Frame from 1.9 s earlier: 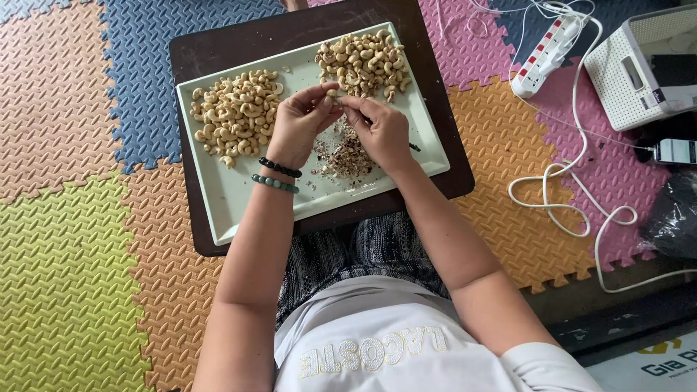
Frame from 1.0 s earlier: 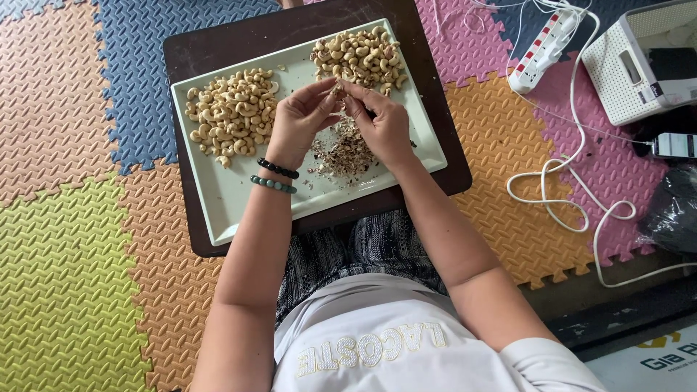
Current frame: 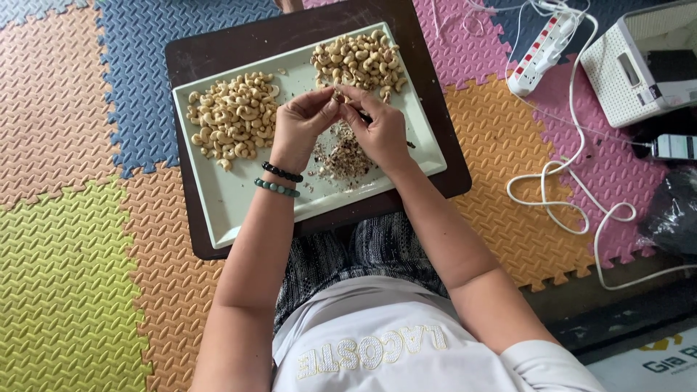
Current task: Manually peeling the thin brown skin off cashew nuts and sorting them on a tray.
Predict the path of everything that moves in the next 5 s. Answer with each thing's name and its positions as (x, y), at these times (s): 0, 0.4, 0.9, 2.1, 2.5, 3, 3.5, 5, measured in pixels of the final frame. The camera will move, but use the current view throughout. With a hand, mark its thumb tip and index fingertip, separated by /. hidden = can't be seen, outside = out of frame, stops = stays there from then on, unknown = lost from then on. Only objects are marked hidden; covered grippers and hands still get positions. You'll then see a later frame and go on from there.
left hand: (334, 104)/(333, 89) (338, 104)/(333, 94) (344, 111)/(334, 95) (343, 109)/(337, 96) (343, 109)/(337, 99) (337, 103)/(337, 93) (334, 101)/(337, 91) (331, 99)/(338, 103)
right hand: (342, 106)/(340, 86) (349, 108)/(343, 95) (345, 110)/(341, 96) (352, 105)/(345, 97) (351, 109)/(342, 101) (353, 101)/(345, 91) stops

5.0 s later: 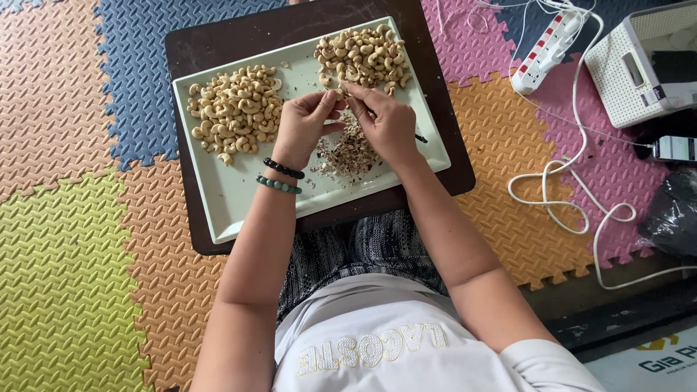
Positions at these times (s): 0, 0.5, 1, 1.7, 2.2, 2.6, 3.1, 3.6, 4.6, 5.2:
left hand: (332, 91)/(338, 96) (334, 95)/(340, 97) (324, 92)/(327, 83) (325, 93)/(330, 85) stops

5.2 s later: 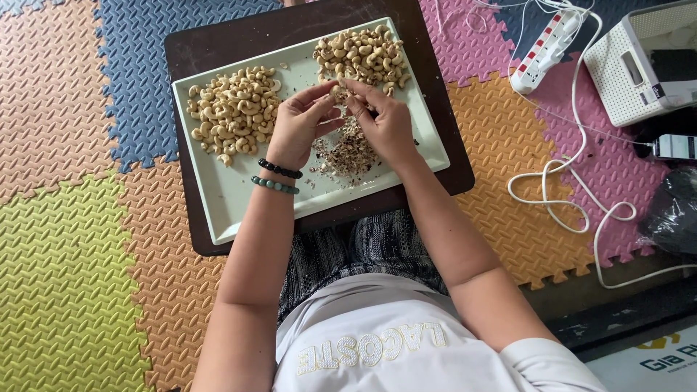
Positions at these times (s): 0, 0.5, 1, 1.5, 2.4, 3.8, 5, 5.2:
small black-handled peeling knife: (375, 113) (374, 114) (376, 113) (376, 111) (377, 112) (391, 103) (376, 121) (377, 121)
cashew nut: hidden hidden hidden hidden hidden (329, 83) (340, 101) (338, 101)
right hand: (347, 100)/(342, 82) (347, 97)/(341, 88) (347, 97)/(343, 85) (347, 100)/(343, 82) (351, 100)/(345, 80) (371, 85)/(371, 66) (350, 100)/(344, 92) (348, 107)/(342, 94)

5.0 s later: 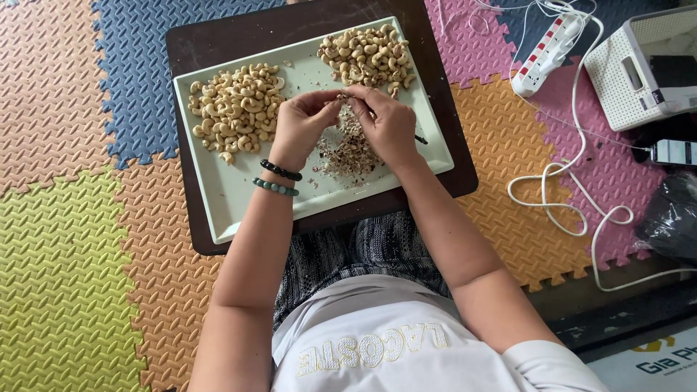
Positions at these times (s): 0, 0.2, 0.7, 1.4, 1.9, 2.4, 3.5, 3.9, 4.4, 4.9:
left hand: (341, 103)/(338, 94) (338, 105)/(334, 93) (341, 106)/(336, 94) (329, 98)/(326, 84) (337, 102)/(331, 79) (338, 104)/(333, 82) (337, 103)/(332, 82) (338, 104)/(333, 85) (339, 104)/(335, 85) (341, 106)/(337, 91)

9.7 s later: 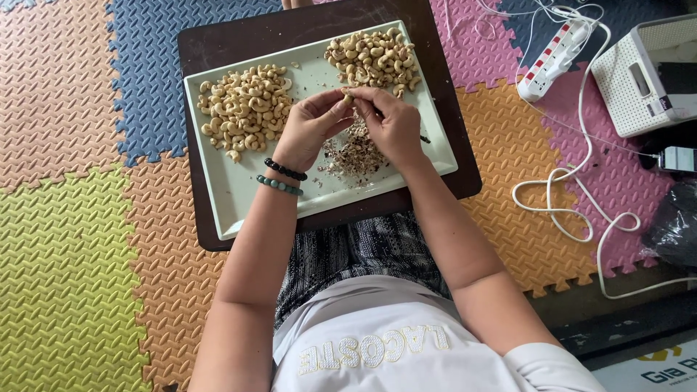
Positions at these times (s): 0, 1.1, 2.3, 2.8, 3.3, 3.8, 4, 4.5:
cashew nut: hidden hidden (321, 19) (321, 29) (321, 38) (335, 73) (342, 93) (345, 92)
left hand: (343, 103)/(345, 92) (321, 61)/(335, 66) (324, 78)/(330, 90) (311, 28)/(321, 18) (321, 36)/(324, 38) (335, 77)/(339, 65) (339, 95)/(340, 77) (341, 103)/(340, 84)
right hand: (358, 98)/(352, 92) (371, 93)/(371, 79) (370, 95)/(370, 75) (365, 98)/(365, 80) (367, 95)/(366, 78) (363, 100)/(364, 75) (357, 101)/(354, 80) (350, 103)/(348, 86)

